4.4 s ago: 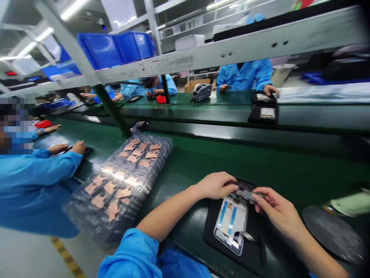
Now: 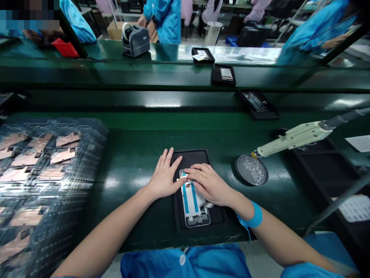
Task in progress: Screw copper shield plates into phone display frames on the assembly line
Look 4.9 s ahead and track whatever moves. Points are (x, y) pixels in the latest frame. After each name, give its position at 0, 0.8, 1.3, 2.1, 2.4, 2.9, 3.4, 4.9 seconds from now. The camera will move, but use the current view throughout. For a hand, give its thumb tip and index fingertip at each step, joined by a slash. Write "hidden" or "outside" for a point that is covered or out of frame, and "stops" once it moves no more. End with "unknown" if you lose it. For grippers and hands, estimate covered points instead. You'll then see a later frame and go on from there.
pale green electric screwdriver: (294, 138) (294, 138) (294, 138) (291, 147) (290, 146) (287, 146) (294, 148) (224, 155)
copper shield plate: (187, 176) (188, 176) (204, 169) stops
left hand: (185, 178)/(181, 158) (185, 178)/(182, 159) (188, 176)/(190, 171) (199, 171)/(199, 165) (200, 171)/(199, 165) (199, 171)/(199, 165) (200, 170)/(200, 160) (202, 173)/(197, 151)
right hand: (194, 183)/(185, 178) (191, 186)/(184, 179) (282, 157)/(339, 149) (273, 140)/(277, 137) (271, 140)/(276, 138) (268, 141)/(274, 139) (276, 142)/(282, 138) (205, 155)/(211, 146)

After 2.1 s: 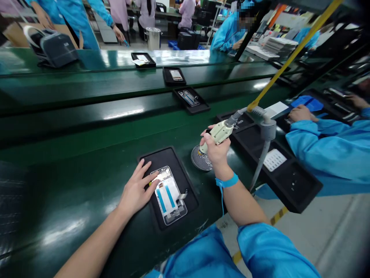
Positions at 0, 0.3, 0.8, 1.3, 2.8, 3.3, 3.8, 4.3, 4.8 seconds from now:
black tray with phone display frame: (168, 192) (168, 192) (168, 192) (168, 192) (168, 192) (168, 192) (171, 187) (170, 186) (121, 120)
pale green electric screwdriver: (218, 134) (218, 134) (215, 134) (219, 135) (162, 162) (162, 160) (215, 140) (220, 136) (218, 138)
left hand: (157, 180)/(158, 173) (158, 180)/(158, 173) (158, 180)/(159, 173) (159, 179)/(158, 167) (162, 180)/(152, 160) (162, 180)/(151, 161) (180, 196)/(175, 176) (180, 225)/(177, 195) (123, 137)/(120, 131)
right hand: (205, 133)/(209, 129) (204, 133)/(208, 129) (202, 134)/(207, 130) (207, 133)/(211, 129) (148, 167)/(151, 156) (150, 162)/(155, 152) (201, 138)/(204, 133) (207, 135)/(210, 132) (202, 137)/(203, 133)

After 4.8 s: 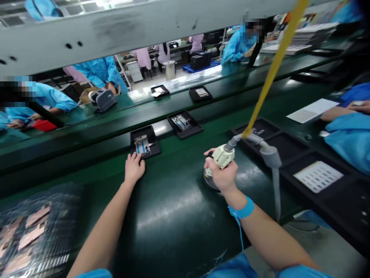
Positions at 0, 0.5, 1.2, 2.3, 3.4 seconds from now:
black tray with phone display frame: (144, 143) (137, 147) stops
black tray with phone display frame: (184, 124) (182, 123) (174, 217) (175, 224) (175, 224)
pale green electric screwdriver: (221, 158) (220, 157) (220, 147) stops
left hand: (144, 159)/(142, 154) (184, 138)/(181, 136) (167, 267)/(168, 264) outside unknown
right hand: (206, 158)/(208, 153) (205, 160)/(208, 150) (189, 194)/(182, 190) (162, 202)/(166, 201) (159, 204)/(163, 203)

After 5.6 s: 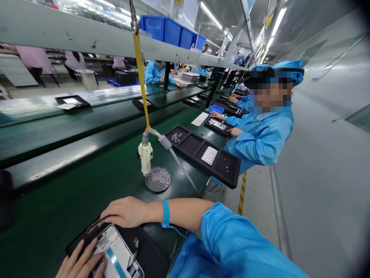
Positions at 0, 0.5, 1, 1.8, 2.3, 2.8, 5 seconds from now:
pale green electric screwdriver: (146, 157) (146, 157) (146, 157) (146, 157) (146, 157) (146, 157) (154, 157)
copper shield plate: (96, 225) (95, 227) (96, 241) (107, 248) (110, 246) (112, 245) (121, 218)
right hand: (102, 222)/(100, 220) (102, 224)/(99, 221) (103, 234)/(100, 235) (104, 247)/(99, 252) (113, 256)/(96, 254) (111, 253)/(97, 253) (136, 161)/(141, 156)

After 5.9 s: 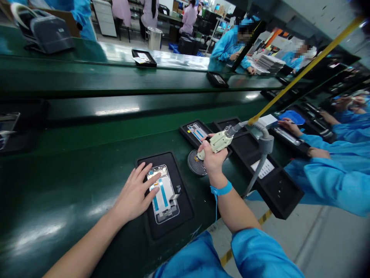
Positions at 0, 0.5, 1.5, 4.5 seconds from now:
pale green electric screwdriver: (217, 143) (216, 143) (174, 158) (220, 133)
left hand: (158, 188)/(161, 175) (157, 188)/(160, 175) (163, 192)/(168, 178) (146, 154)/(147, 149)
right hand: (204, 140)/(209, 137) (203, 141)/(207, 138) (157, 160)/(162, 151) (207, 153)/(210, 151)

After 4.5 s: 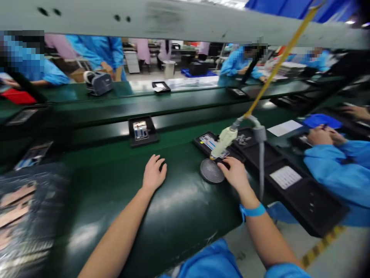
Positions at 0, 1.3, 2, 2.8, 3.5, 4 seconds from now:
black tray with phone display frame: (212, 145) hidden (176, 220) stops
pale green electric screwdriver: (225, 141) (225, 141) (225, 141) (225, 141) (225, 141) (215, 149)
right hand: (221, 162)/(224, 161) (216, 177)/(209, 177) (170, 186)/(167, 186) (171, 186)/(170, 188) (224, 151)/(237, 139) (204, 148)/(203, 143)

